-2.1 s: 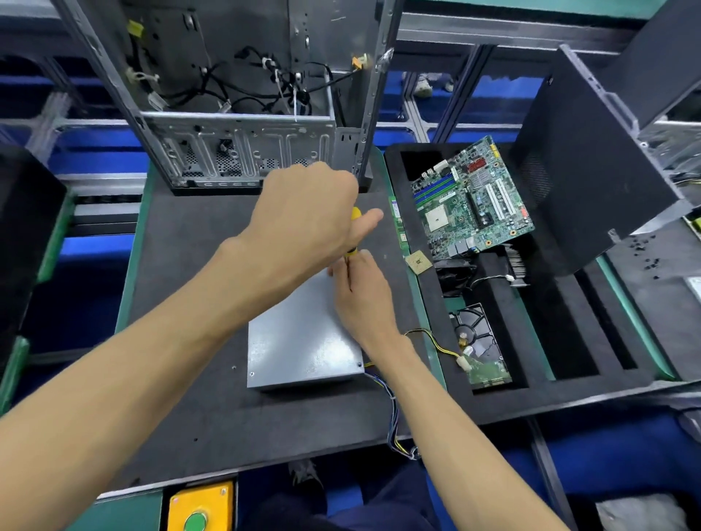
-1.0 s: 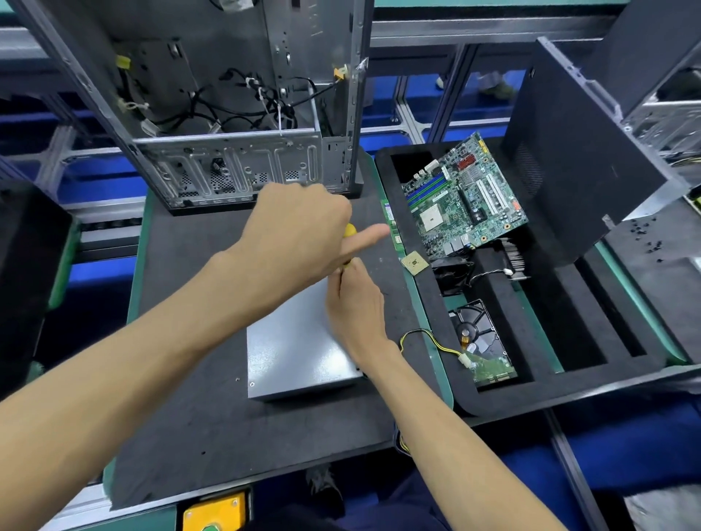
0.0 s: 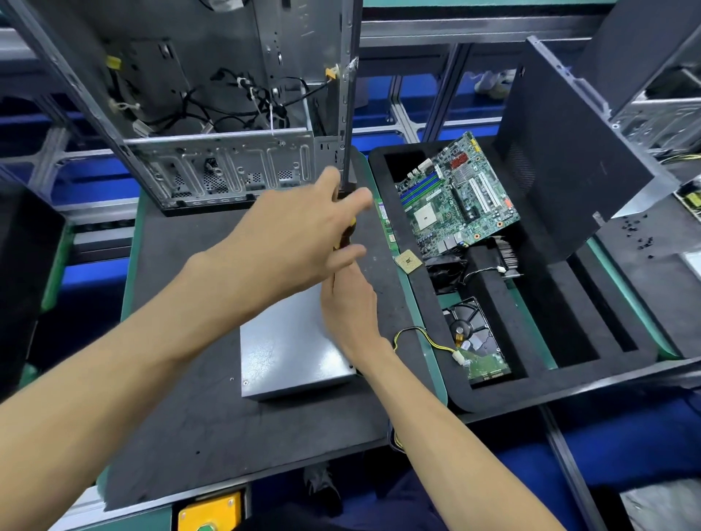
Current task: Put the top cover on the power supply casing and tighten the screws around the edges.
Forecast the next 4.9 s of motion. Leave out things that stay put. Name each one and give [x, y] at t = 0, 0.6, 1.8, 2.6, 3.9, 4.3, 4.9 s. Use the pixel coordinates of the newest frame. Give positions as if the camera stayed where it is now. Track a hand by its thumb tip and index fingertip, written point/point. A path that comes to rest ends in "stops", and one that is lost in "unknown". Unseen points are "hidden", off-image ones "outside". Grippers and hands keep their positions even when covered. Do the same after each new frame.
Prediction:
left hand: [356, 235]/[352, 209] [351, 228]/[324, 221] [349, 225]/[325, 216] [369, 222]/[315, 218] [361, 221]/[307, 225] [370, 215]/[307, 221] [343, 238]/[366, 221]

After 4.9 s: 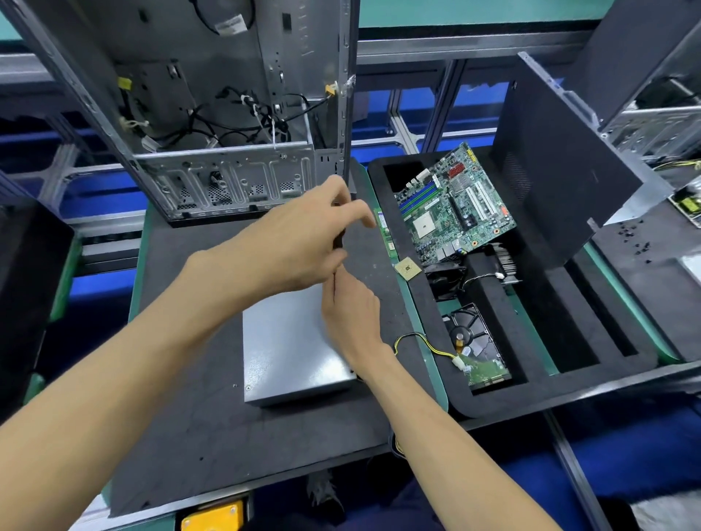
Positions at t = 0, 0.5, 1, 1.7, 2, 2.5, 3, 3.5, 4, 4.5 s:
yellow and black screwdriver: [340, 238] [343, 238] [332, 240] [334, 253] [330, 256] [338, 243] [332, 249] [340, 241] [334, 251] [342, 254]
left hand: [342, 245]/[364, 229] [352, 242]/[351, 225] [350, 212]/[313, 218] [337, 226]/[351, 224] [333, 231]/[318, 229] [337, 230]/[354, 222] [338, 221]/[346, 220] [345, 232]/[337, 225] [340, 225]/[329, 227] [349, 228]/[337, 227]
right hand: [330, 270]/[327, 278] [329, 269]/[331, 285] [325, 269]/[346, 288] [320, 272]/[347, 291] [316, 271]/[347, 284] [330, 264]/[356, 277] [314, 262]/[353, 274] [325, 260]/[359, 275] [321, 259]/[353, 278] [327, 261]/[358, 280]

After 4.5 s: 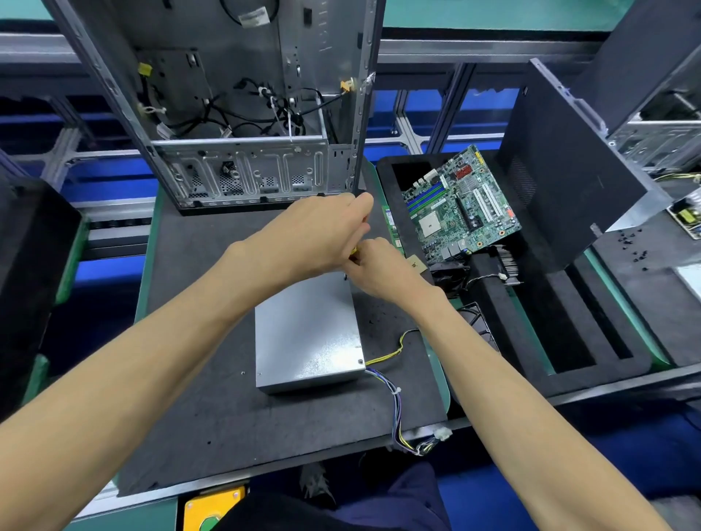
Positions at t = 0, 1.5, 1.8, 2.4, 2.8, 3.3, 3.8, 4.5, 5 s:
yellow and black screwdriver: [355, 247] [386, 268] [384, 214] [308, 261] [354, 262] [394, 261] [377, 242] [388, 243] [310, 285]
gray metal power supply with cables: [309, 330] [330, 299] [324, 300] stops
small silver screw: hidden hidden hidden hidden [294, 276] [327, 267] [302, 264] [313, 279] [290, 348]
left hand: [365, 221]/[354, 220] [311, 268]/[317, 260] [261, 264]/[270, 267] [237, 376]/[239, 378] [286, 284]/[290, 284] [320, 272]/[322, 272] [293, 265]/[295, 265] [303, 273]/[305, 279] [281, 331]/[283, 333]
right hand: [338, 254]/[368, 273] [380, 278]/[401, 294] [355, 210]/[373, 242] [291, 241]/[307, 276] [348, 241]/[357, 271] [388, 238]/[393, 269] [361, 220]/[369, 253] [365, 226]/[378, 258] [278, 293]/[306, 310]

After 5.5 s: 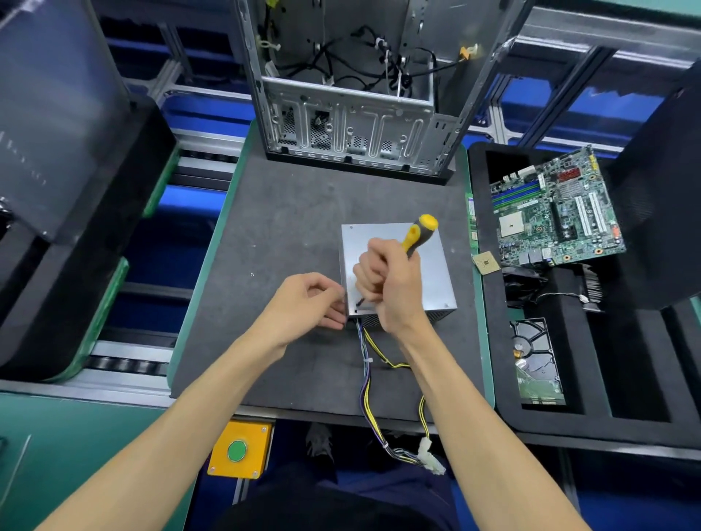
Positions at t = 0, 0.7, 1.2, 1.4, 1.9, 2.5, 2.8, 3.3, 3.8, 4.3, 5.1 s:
yellow and black screwdriver: [405, 250] [440, 254] [444, 266] [445, 264] [442, 262] [413, 248] [389, 260] [372, 261] [381, 236] [426, 247] [407, 251]
small silver screw: [357, 308] [369, 289] [377, 276] [378, 271] [381, 267] [361, 304] [356, 309] [355, 304] [353, 298] [354, 302] [354, 307]
left hand: [338, 292]/[343, 297] [361, 292]/[368, 290] [372, 279]/[373, 276] [374, 276]/[373, 273] [375, 274]/[372, 270] [348, 300]/[339, 295] [353, 305]/[343, 298] [332, 294]/[344, 300] [329, 218]/[346, 235] [354, 315]/[358, 315] [355, 320]/[343, 307]
right hand: [368, 247]/[394, 270] [416, 239]/[431, 269] [426, 244]/[437, 277] [431, 241]/[439, 273] [430, 238]/[438, 269] [377, 243]/[403, 269] [356, 255]/[382, 280] [340, 258]/[363, 286] [379, 222]/[365, 258] [437, 224]/[420, 259] [388, 241]/[398, 273]

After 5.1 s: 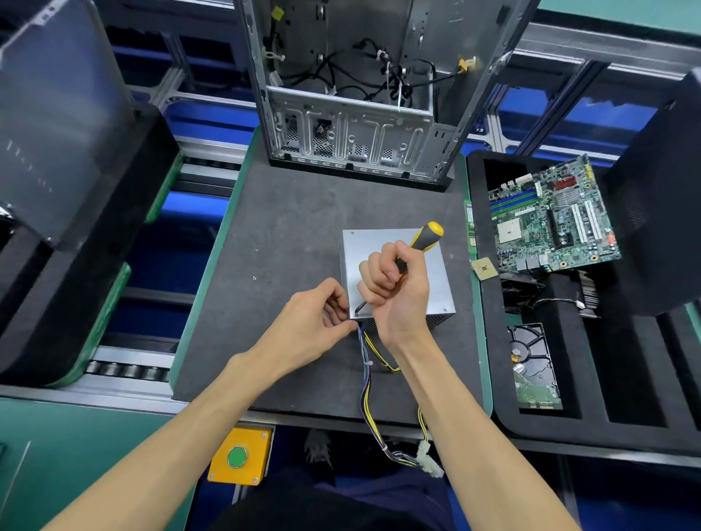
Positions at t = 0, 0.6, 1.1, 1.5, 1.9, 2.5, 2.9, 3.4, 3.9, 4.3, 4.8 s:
yellow and black screwdriver: [407, 257] [412, 257] [416, 256] [403, 248] [397, 236] [408, 241] [443, 244] [553, 270] [697, 351] [673, 352] [697, 361]
small silver screw: [356, 312] [357, 310] [358, 304] [338, 303] [323, 302] [302, 302] [289, 302] stops
left hand: [356, 325]/[344, 312] [358, 323]/[346, 310] [354, 309]/[354, 309] [326, 307]/[334, 305] [284, 294]/[283, 291] [298, 260]/[305, 257] [279, 288]/[288, 286] [324, 269]/[334, 267] [541, 334]/[555, 334] [551, 375]/[551, 349] [549, 358]/[538, 318]
right hand: [389, 247]/[399, 279] [397, 244]/[404, 277] [402, 241]/[406, 275] [389, 234]/[393, 265] [387, 223]/[390, 252] [400, 225]/[400, 255] [433, 228]/[436, 261] [557, 250]/[544, 284] [698, 334]/[688, 347] [666, 337]/[665, 350] [694, 347]/[693, 360]

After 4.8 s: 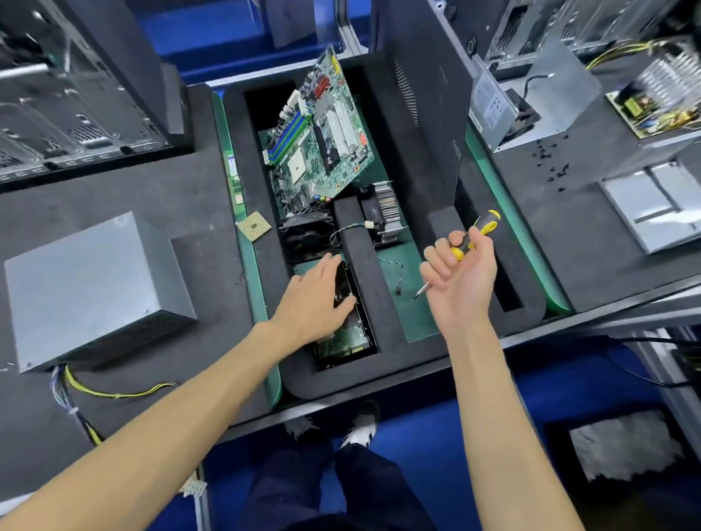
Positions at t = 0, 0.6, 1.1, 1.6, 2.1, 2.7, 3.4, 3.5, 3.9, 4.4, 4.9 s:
yellow and black screwdriver: [464, 246] [411, 245] [398, 252] [406, 224] [457, 230] [423, 251] [391, 257] [396, 264] [404, 267] [375, 249] [247, 242]
hard drive with green circuit board: [338, 317] [335, 315] [335, 307] [371, 256] [431, 275] [410, 285] [426, 280] stops
small silver screw: hidden hidden hidden hidden hidden hidden hidden hidden hidden [311, 289] [145, 289]
left hand: [353, 295]/[338, 255] [330, 291]/[339, 265] [310, 264]/[337, 270] [348, 204]/[379, 200] [380, 247]/[388, 246] [319, 268]/[332, 269] [316, 300]/[324, 304] [315, 299]/[327, 302] [324, 303]/[328, 302] [307, 301]/[288, 297] [143, 302]/[147, 288]
right hand: [463, 232]/[457, 249] [396, 236]/[403, 258] [372, 259]/[389, 268] [375, 251]/[402, 241] [444, 253]/[461, 251] [417, 271]/[428, 269] [376, 241]/[386, 264] [383, 246]/[392, 269] [392, 248]/[400, 272] [368, 230]/[373, 254] [232, 227]/[242, 256]

